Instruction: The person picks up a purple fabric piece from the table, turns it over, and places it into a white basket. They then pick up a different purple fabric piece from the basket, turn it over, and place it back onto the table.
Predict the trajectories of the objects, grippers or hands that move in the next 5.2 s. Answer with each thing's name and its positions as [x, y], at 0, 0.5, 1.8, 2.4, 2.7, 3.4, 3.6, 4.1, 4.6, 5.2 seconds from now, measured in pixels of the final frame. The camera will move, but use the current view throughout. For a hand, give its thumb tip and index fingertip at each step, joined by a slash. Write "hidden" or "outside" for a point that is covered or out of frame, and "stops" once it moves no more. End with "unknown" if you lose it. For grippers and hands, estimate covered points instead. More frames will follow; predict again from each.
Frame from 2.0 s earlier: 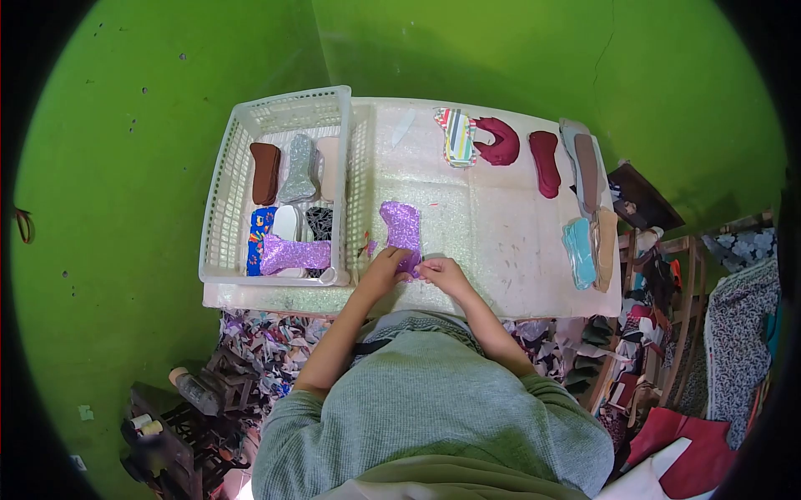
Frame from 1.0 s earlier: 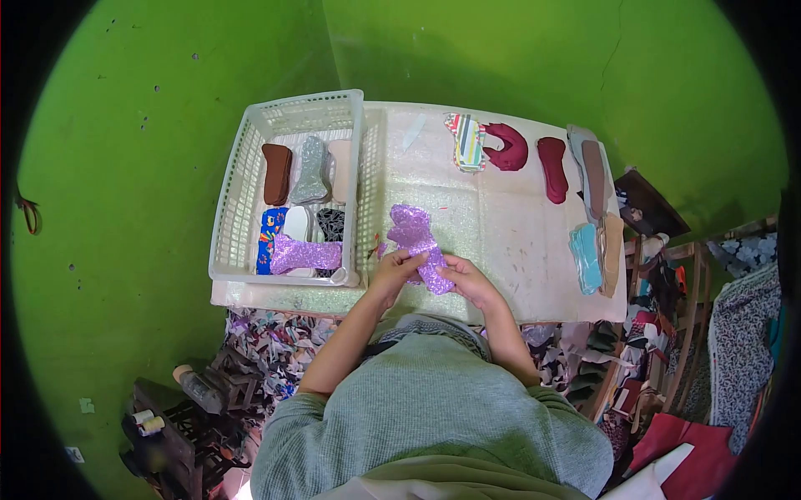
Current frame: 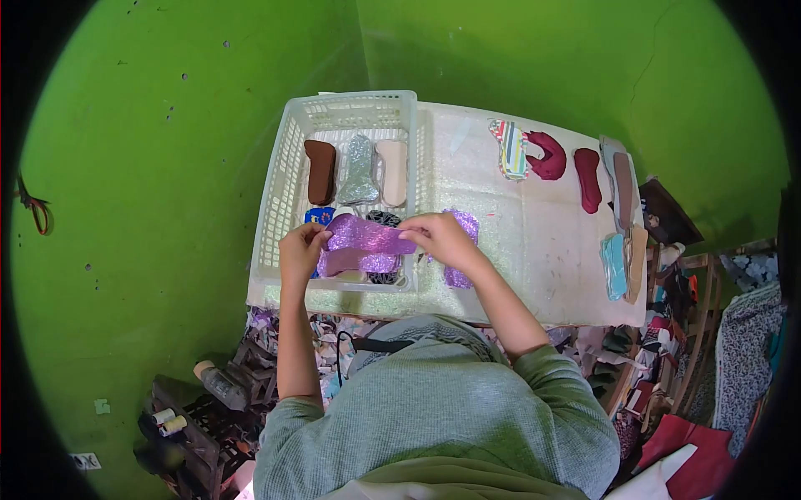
purple glitter fabric piece: [368, 235] [356, 256] [352, 258] [374, 260] stops
purple glitter fabric piece: [462, 237] [462, 237] [462, 237] [462, 237] [462, 237] [468, 247] [468, 247] [470, 242] [474, 251] [472, 250]
left hand: [328, 234]/[324, 232] [322, 261]/[316, 254] [332, 263]/[332, 253] [376, 242]/[376, 232] [471, 285]/[474, 277] [469, 283]/[474, 271] [471, 271]/[471, 267] [487, 278]/[486, 262] [483, 259]/[481, 258] [453, 230]/[452, 230]
right hand: [403, 238]/[401, 229] [379, 244]/[380, 238] [372, 255]/[370, 255] [418, 251]/[411, 243] [497, 272]/[495, 265] [503, 287]/[500, 282] [500, 283]/[496, 279] [489, 259]/[479, 249] [489, 270]/[479, 261] [497, 266]/[492, 265]

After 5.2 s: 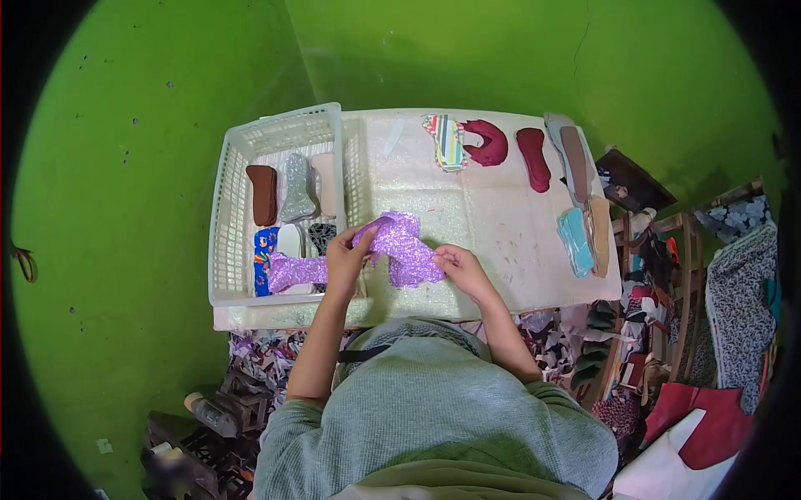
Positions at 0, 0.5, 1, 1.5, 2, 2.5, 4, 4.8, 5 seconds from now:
purple glitter fabric piece: [403, 247] [370, 244] [299, 256] [298, 270] [299, 271] [295, 270] [304, 271] stops
left hand: [375, 230]/[377, 230] [325, 239]/[330, 236] [268, 263]/[262, 263] [267, 274]/[262, 274] [270, 277]/[265, 276] [281, 270]/[284, 262] [414, 287]/[415, 259] [417, 286]/[418, 261] [416, 284]/[416, 266]
right hand: [433, 260]/[429, 259] [409, 247]/[409, 245] [326, 242]/[328, 238] [323, 255]/[326, 252] [325, 251]/[328, 253] [314, 258]/[317, 260] [441, 262]/[439, 255] [440, 269]/[436, 265] [439, 272]/[436, 269]

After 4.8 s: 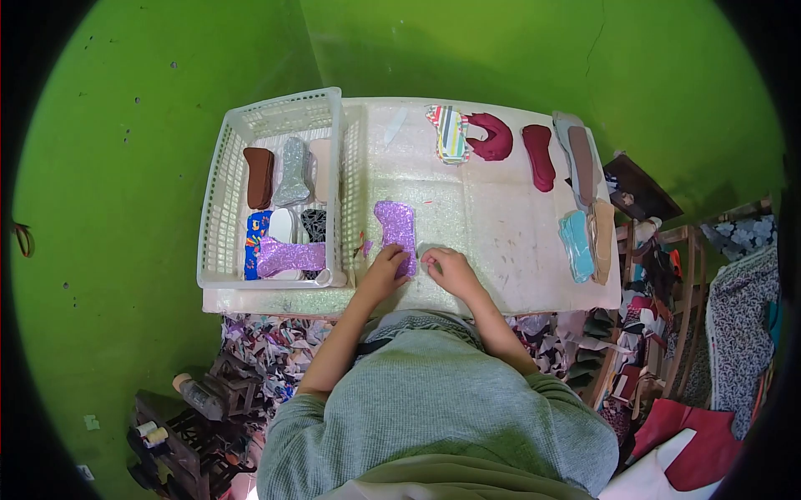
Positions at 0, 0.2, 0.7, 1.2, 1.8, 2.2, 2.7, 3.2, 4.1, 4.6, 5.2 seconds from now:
purple glitter fabric piece: [398, 234] [398, 234] [398, 233] [398, 234] [398, 233] [398, 234] [398, 234] [399, 235] [415, 255] [404, 245] [306, 230]
left hand: [408, 279]/[410, 254] [406, 277]/[408, 259] [404, 267]/[409, 257] [403, 271]/[412, 261] [401, 274]/[412, 264] [402, 276]/[411, 259] [402, 270]/[406, 255] [403, 264]/[402, 259] [412, 247]/[411, 245] [382, 235]/[381, 234] [264, 235]/[264, 235]
right hand: [431, 264]/[427, 259] [431, 266]/[427, 263] [429, 268]/[426, 263] [430, 270]/[427, 264] [430, 273]/[426, 267] [430, 273]/[426, 267] [429, 274]/[426, 268] [416, 258]/[411, 265] [432, 277]/[419, 265] [435, 258]/[432, 261] [333, 224]/[336, 219]

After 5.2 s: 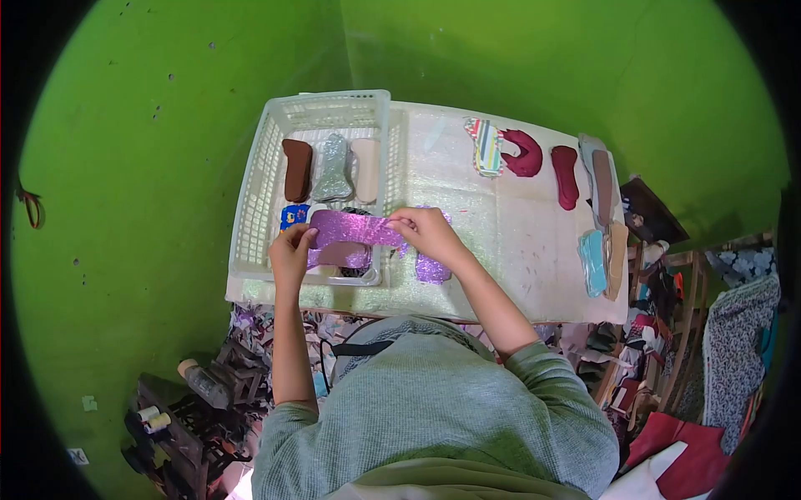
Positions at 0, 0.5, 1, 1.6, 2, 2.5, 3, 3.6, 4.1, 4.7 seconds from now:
purple glitter fabric piece: [355, 229] [326, 250] [330, 252] [331, 253] [326, 253] [324, 251] [332, 252] stops
purple glitter fabric piece: [433, 262] [433, 262] [433, 262] [433, 262] [433, 262] [433, 262] [433, 262] [433, 262] [463, 237] [474, 240]
left hand: [312, 230]/[311, 230] [296, 247]/[287, 243] [302, 256]/[298, 249] [301, 261]/[295, 253] [305, 258]/[311, 246] [308, 247]/[312, 242] [399, 267]/[400, 261] [436, 283]/[439, 263] [438, 278]/[439, 263] [446, 269]/[443, 263]
right hand: [391, 226]/[392, 222] [350, 238]/[353, 235] [359, 244]/[359, 236] [359, 247]/[358, 237] [346, 249]/[335, 250] [343, 253]/[334, 251] [439, 261]/[436, 255] [472, 270]/[468, 263] [468, 267]/[464, 261] [454, 259]/[447, 258]

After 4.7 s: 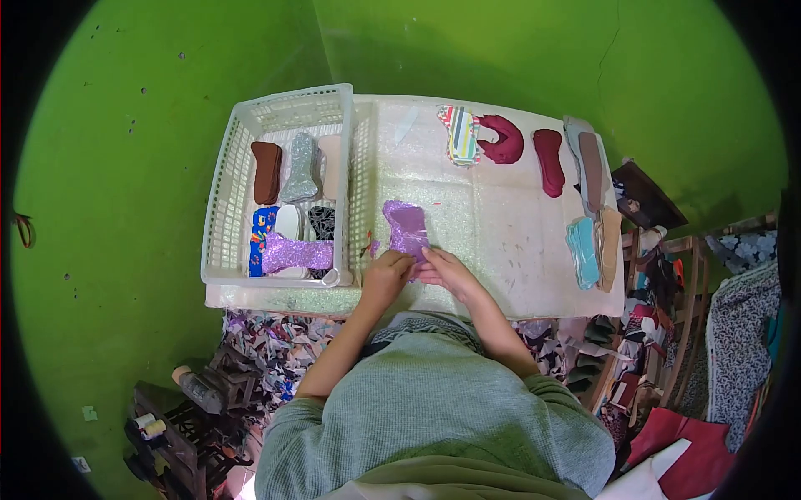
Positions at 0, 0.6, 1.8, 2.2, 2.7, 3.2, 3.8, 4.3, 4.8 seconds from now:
purple glitter fabric piece: [408, 236] [414, 246] [351, 228] [289, 232] [295, 252] [297, 253] [288, 253] [291, 254] [296, 257]
left hand: [414, 267]/[411, 260] [412, 239]/[415, 244] [307, 230]/[308, 229] [259, 235]/[254, 236] [268, 254]/[259, 250] [271, 263]/[266, 255] [275, 256]/[275, 245] [277, 263]/[279, 253] [297, 237]/[296, 233]
right hand: [423, 256]/[417, 254] [426, 265]/[415, 249] [396, 229]/[395, 226] [316, 222]/[320, 218] [320, 234]/[321, 239] [324, 240]/[326, 241] [310, 249]/[312, 249] [318, 253]/[318, 255] [310, 241]/[307, 236]

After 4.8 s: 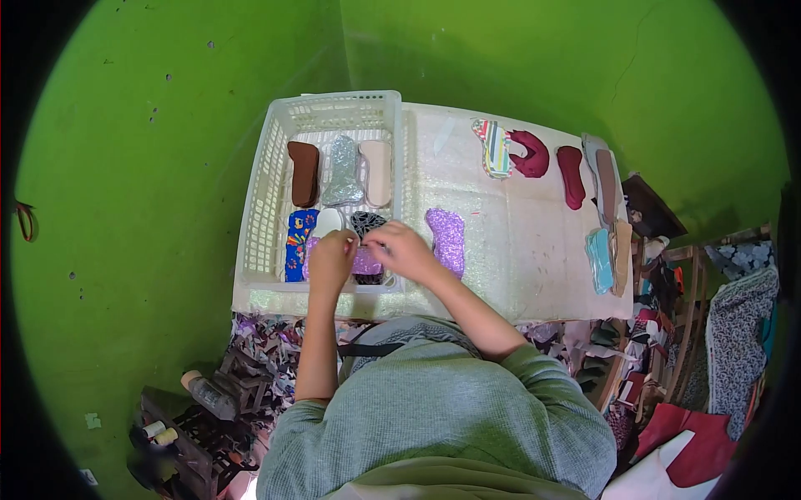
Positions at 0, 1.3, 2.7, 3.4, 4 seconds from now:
purple glitter fabric piece: [448, 241] [452, 244] [465, 252] [470, 247] [444, 240]
left hand: [355, 242]/[353, 238] [453, 277]/[455, 270] [467, 247]/[465, 244] [435, 235]/[433, 238] [398, 234]/[399, 234]
right hand: [374, 246]/[370, 241] [481, 266]/[477, 261] [479, 274]/[467, 271] [496, 252]/[493, 253] [479, 239]/[475, 240]

